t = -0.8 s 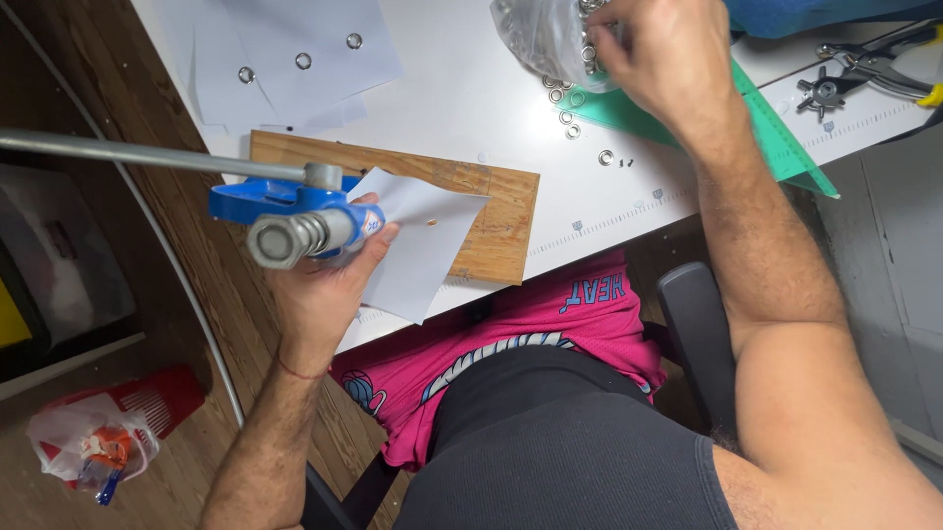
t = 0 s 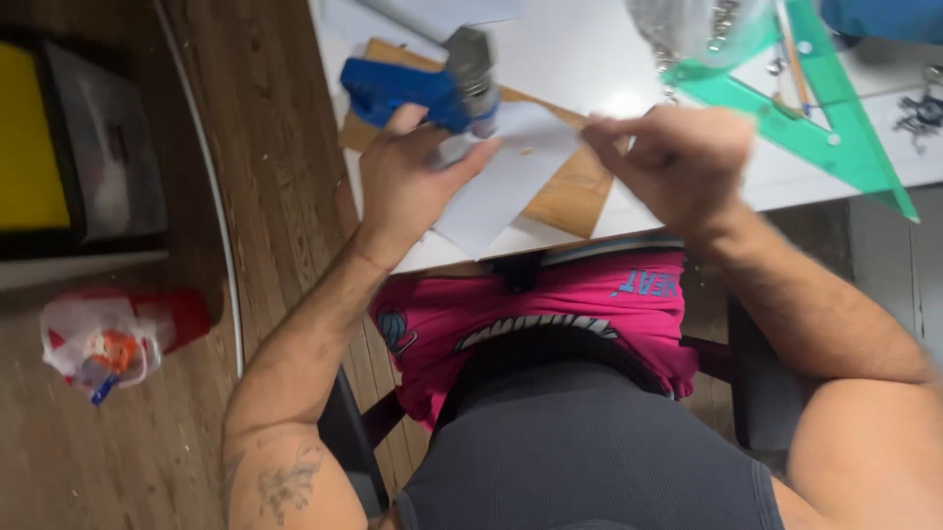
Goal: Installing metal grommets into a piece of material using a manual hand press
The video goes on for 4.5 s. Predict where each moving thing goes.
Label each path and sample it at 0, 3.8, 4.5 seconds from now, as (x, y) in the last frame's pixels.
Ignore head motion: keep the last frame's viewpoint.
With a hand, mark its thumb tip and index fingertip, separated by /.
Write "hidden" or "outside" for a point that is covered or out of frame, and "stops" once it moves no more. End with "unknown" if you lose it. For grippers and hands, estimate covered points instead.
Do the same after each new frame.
white sheet of material: (501, 174) (458, 188) (497, 241)
left hand: (485, 145)/(462, 142) (342, 36)/(367, 37) (472, 228)/(462, 206)
right hand: (587, 128)/(597, 127) (705, 6)/(629, 3) (533, 224)/(517, 208)

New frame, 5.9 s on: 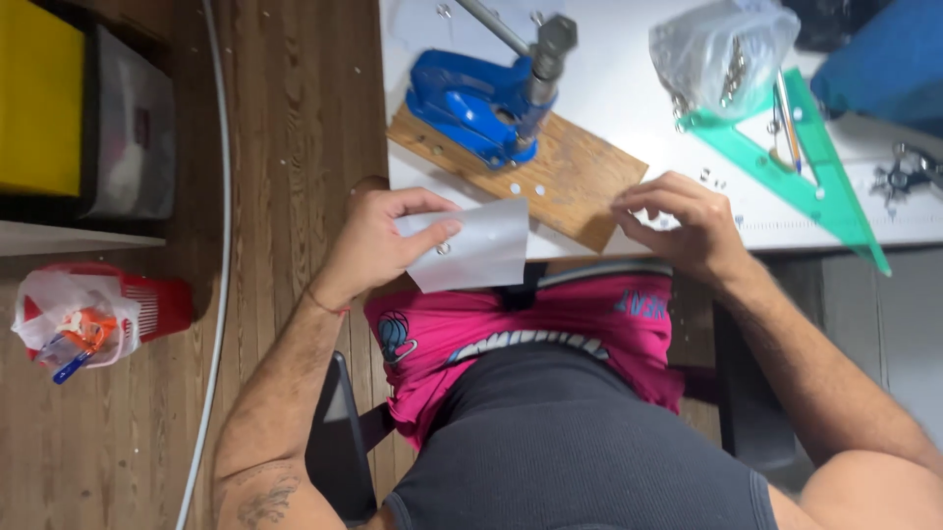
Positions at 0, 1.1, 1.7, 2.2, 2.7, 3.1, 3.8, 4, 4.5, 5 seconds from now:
white sheet of material: (471, 246) (495, 208) (515, 191) (521, 198) (531, 187) (531, 195) (544, 188) stops
left hand: (454, 225)/(456, 209) (488, 172)/(482, 155) (477, 136)/(454, 118) (528, 150)/(510, 136) (524, 143)/(497, 149) (516, 155)/(495, 152) (526, 151)/(514, 132) (527, 149)/(517, 132) (520, 148)/(501, 129) (520, 148)/(504, 143)
right hand: (616, 216)/(616, 210) (551, 150)/(555, 174) (533, 119)/(538, 143) (539, 121)/(543, 143) (789, 84)/(788, 85) (760, 90)/(760, 90) (739, 81)/(733, 70) (732, 79)/(709, 65) (725, 99)/(715, 81) (732, 95)/(743, 90)

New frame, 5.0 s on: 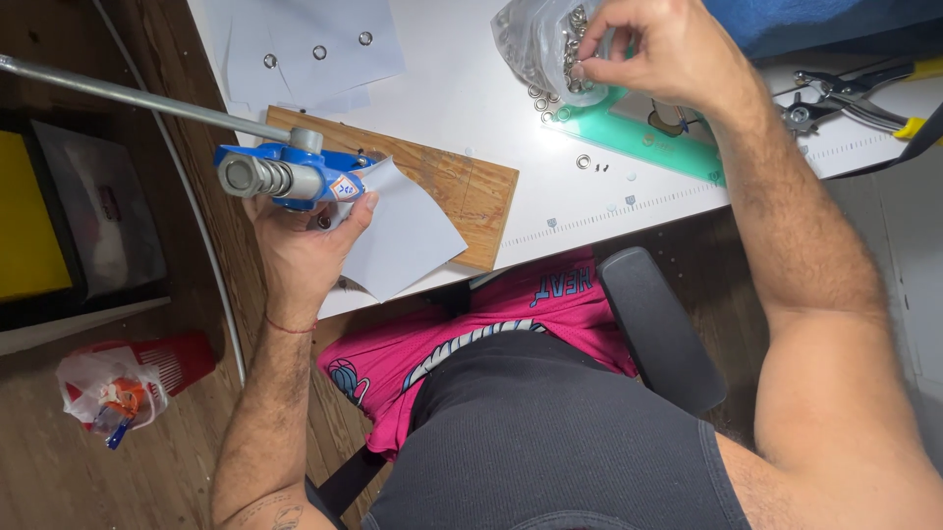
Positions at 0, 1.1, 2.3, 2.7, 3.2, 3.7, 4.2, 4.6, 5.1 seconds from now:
clear plastic bag of grommets: (553, 49) (548, 49) hidden (559, 41) (555, 68) stops
small metal grommet ring: hidden hidden hidden hidden (570, 94) (503, 401) (392, 227) (383, 191) (387, 177)
left hand: (366, 194)/(345, 196) (364, 194)/(338, 174) (367, 194)/(341, 176) (370, 194)/(344, 203) (369, 193)/(350, 205) (385, 189)/(347, 214) (395, 194)/(371, 189) (393, 193)/(377, 174) (388, 195)/(366, 183)
right hand: (582, 69)/(589, 63) (578, 51)/(568, 40) unknown

